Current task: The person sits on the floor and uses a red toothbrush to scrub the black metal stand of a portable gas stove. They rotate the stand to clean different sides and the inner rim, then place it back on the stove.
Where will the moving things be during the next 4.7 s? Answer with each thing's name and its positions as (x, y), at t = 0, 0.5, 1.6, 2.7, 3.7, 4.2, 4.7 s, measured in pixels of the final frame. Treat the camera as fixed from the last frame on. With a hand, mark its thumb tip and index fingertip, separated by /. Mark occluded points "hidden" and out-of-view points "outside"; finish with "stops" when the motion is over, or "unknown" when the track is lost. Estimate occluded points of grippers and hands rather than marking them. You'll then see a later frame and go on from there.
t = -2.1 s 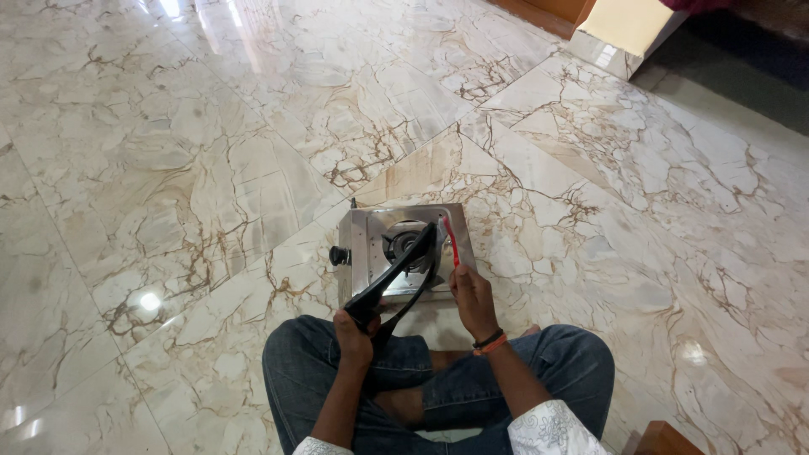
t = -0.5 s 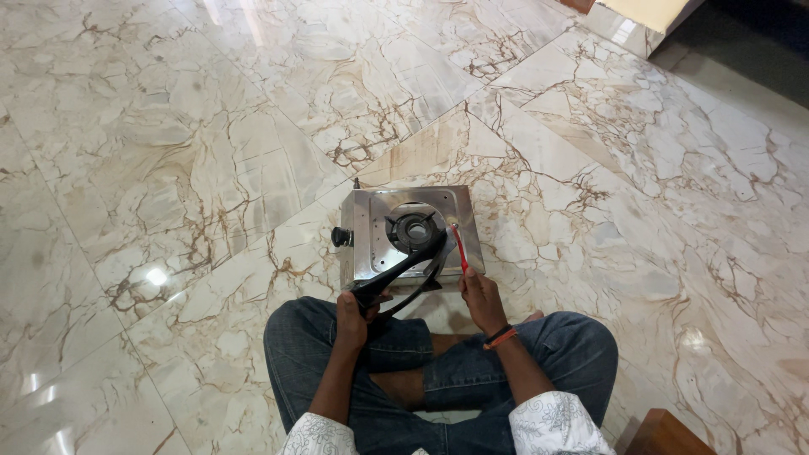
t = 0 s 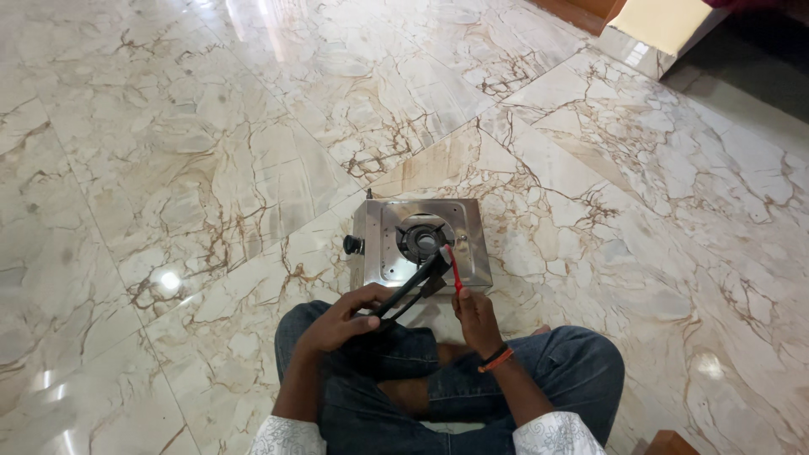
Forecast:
black metal stove stand: (407, 293) (379, 300) (412, 255) (399, 248) (398, 240) (403, 239) (399, 234)
red toothbrush: (455, 272) (400, 286) (416, 269) (410, 286) (412, 279) (408, 285) (411, 288)
left hand: (378, 322)/(395, 302) (386, 286)/(385, 308) (392, 257)/(406, 281) (386, 268)/(400, 273) (374, 269)/(401, 267) (371, 269)/(401, 261) (374, 260)/(405, 253)
right hand: (465, 289)/(461, 313) (411, 300)/(410, 311) (423, 285)/(430, 298) (417, 304)/(418, 314) (415, 306)/(408, 312) (413, 305)/(411, 315) (419, 304)/(416, 311)

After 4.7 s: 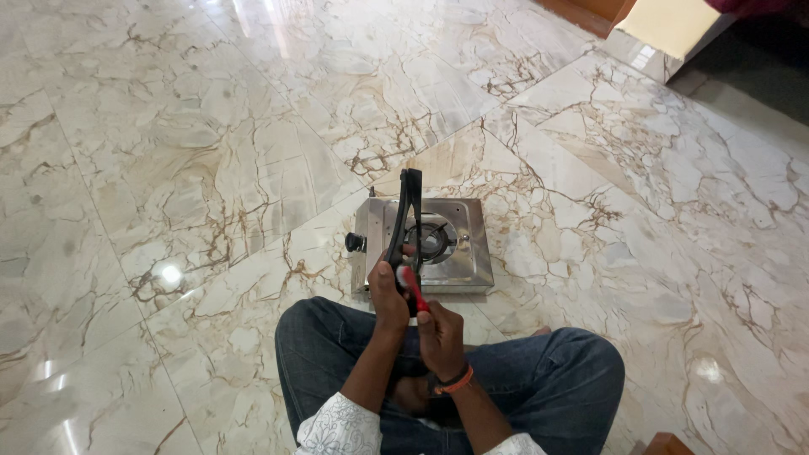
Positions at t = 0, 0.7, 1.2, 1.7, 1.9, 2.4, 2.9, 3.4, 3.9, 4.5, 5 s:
black metal stove stand: (406, 236) (411, 235) (421, 240) (418, 229) (424, 240) (428, 236) (422, 239) (433, 260) (444, 257) (434, 246) (423, 240)
red toothbrush: (416, 291) (417, 289) (431, 282) (428, 291) (436, 288) (430, 289) (427, 300) (431, 296) (438, 290) (493, 248) (435, 285)
left hand: (380, 262)/(411, 255) (379, 265)/(412, 257) (385, 274)/(423, 263) (381, 268)/(416, 255) (379, 268)/(422, 260) (383, 274)/(421, 263) (379, 270)/(418, 261) (387, 261)/(425, 272) (412, 265)/(440, 272) (401, 258)/(430, 260) (394, 255)/(423, 256)
right hand: (424, 307)/(420, 314) (427, 310)/(422, 314) (436, 310)/(434, 322) (438, 311)/(435, 325) (437, 307)/(436, 323) (438, 312)/(436, 328) (434, 312)/(432, 328) (433, 302)/(447, 301) (443, 288)/(455, 283) (482, 269)/(475, 278) (438, 294)/(438, 300)

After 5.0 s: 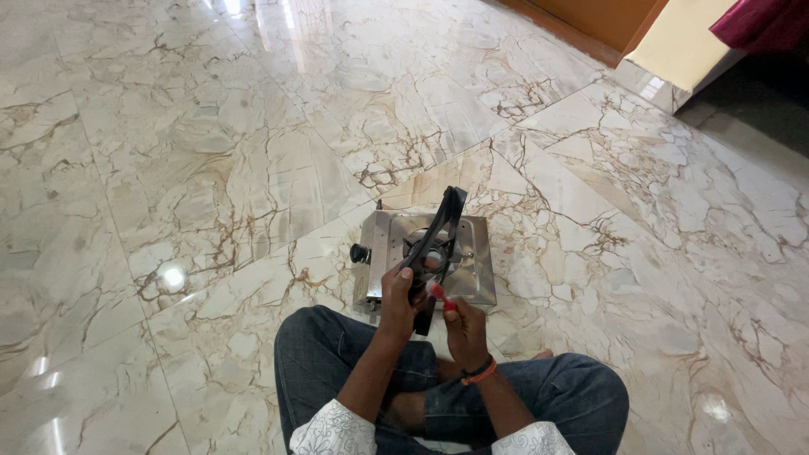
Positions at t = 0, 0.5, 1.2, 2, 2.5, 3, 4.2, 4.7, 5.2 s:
black metal stove stand: (435, 253) (436, 249) (438, 245) (433, 244) (436, 239) (426, 245) (431, 240) (445, 236) (448, 236)
red toothbrush: (444, 298) (440, 287) (437, 304) (426, 306) (432, 293) (445, 290) (435, 280) (444, 276) (444, 286)
left hand: (406, 266)/(433, 269) (404, 269)/(432, 267) (412, 268)/(435, 266) (400, 269)/(429, 266) (405, 267)/(433, 264) (392, 259)/(425, 259) (390, 257)/(429, 258) (404, 257)/(437, 252) (409, 253)/(443, 253)
right hand: (446, 307)/(446, 314) (445, 306)/(440, 317) (444, 315)/(431, 319) (435, 320)/(422, 318) (443, 310)/(431, 319) (447, 305)/(438, 322) (444, 303)/(438, 326) (447, 303)/(439, 328) (450, 309)/(438, 332)

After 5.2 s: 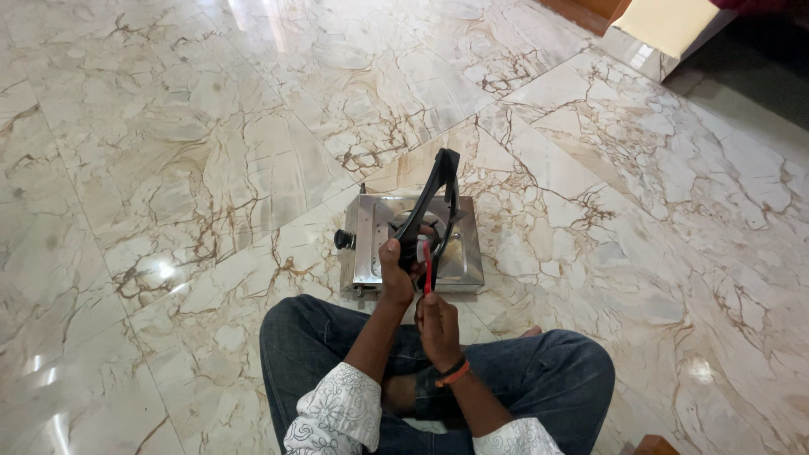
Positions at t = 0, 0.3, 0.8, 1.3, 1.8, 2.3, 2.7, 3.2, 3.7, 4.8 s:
black metal stove stand: (430, 219) (427, 216) (428, 216) (425, 222) (441, 232) (431, 205) (440, 245) (447, 263) (442, 260) (442, 252)
red toothbrush: (429, 270) (426, 270) (442, 271) (444, 260) (445, 264) (456, 253) (463, 249) (459, 250) (455, 253) (461, 246)
left hand: (389, 238)/(425, 236) (385, 238)/(422, 234) (391, 236)/(426, 232) (375, 242)/(419, 238) (376, 229)/(428, 239) (380, 204)/(426, 211) (405, 198)/(449, 230) (410, 209)/(453, 244) (409, 211)/(449, 243) (381, 230)/(422, 246)
right hand: (435, 294)/(424, 316) (434, 293)/(425, 317) (442, 292)/(434, 315) (443, 284)/(441, 308) (454, 286)/(459, 303) (459, 281)/(462, 293) (470, 259)/(491, 265) (464, 267)/(485, 274) (461, 261)/(478, 269) (452, 273)/(455, 279)

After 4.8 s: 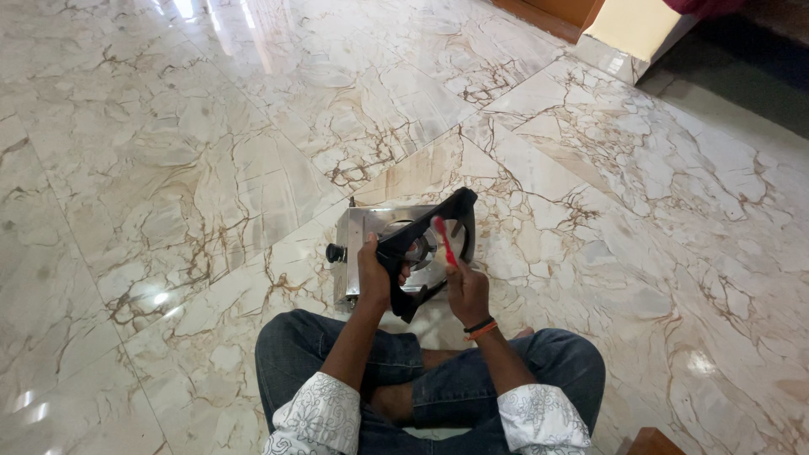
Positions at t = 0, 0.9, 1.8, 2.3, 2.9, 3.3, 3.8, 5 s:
black metal stove stand: (429, 252) (430, 253) (421, 243) (395, 232) (374, 234) (367, 227) (377, 225) (361, 222)
red toothbrush: (447, 245) (456, 244) (460, 248) (465, 250) (428, 265) (408, 281) (412, 282) (426, 243)
left hand: (368, 234)/(409, 246) (386, 236)/(419, 254) (421, 253)/(419, 256) (423, 274)/(407, 249) (400, 288)/(390, 256) (391, 286)/(373, 260) (392, 285)/(384, 259) (382, 283)/(368, 257)
right hand: (440, 271)/(444, 278) (454, 267)/(451, 278) (453, 271)/(448, 285) (462, 275)/(458, 287) (434, 281)/(439, 292) (414, 301)/(418, 306) (422, 302)/(425, 304) (432, 266)/(435, 282)

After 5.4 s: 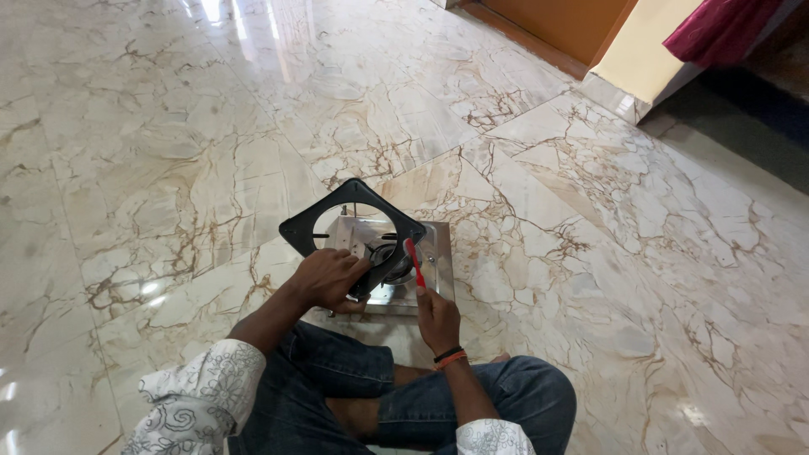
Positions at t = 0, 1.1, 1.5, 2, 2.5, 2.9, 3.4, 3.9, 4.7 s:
black metal stove stand: (354, 238) (368, 224) (369, 217) (358, 219) (362, 222) stops
red toothbrush: (416, 265) (411, 279) (427, 267) (392, 299) (402, 295) (406, 292) (435, 271) (403, 298) (427, 282)
left hand: (365, 302)/(359, 267) (370, 293)/(369, 257) (372, 289)/(367, 257) (366, 294)/(361, 262) (361, 298)/(358, 270) (363, 276)/(356, 268) stops
right hand: (419, 288)/(422, 307) (417, 298)/(423, 307) (425, 292)/(431, 309) (407, 313)/(413, 318) (412, 309)/(418, 314) (412, 306)/(420, 311) (426, 297)/(432, 306) (412, 309)/(421, 315) (435, 297)/(448, 305)

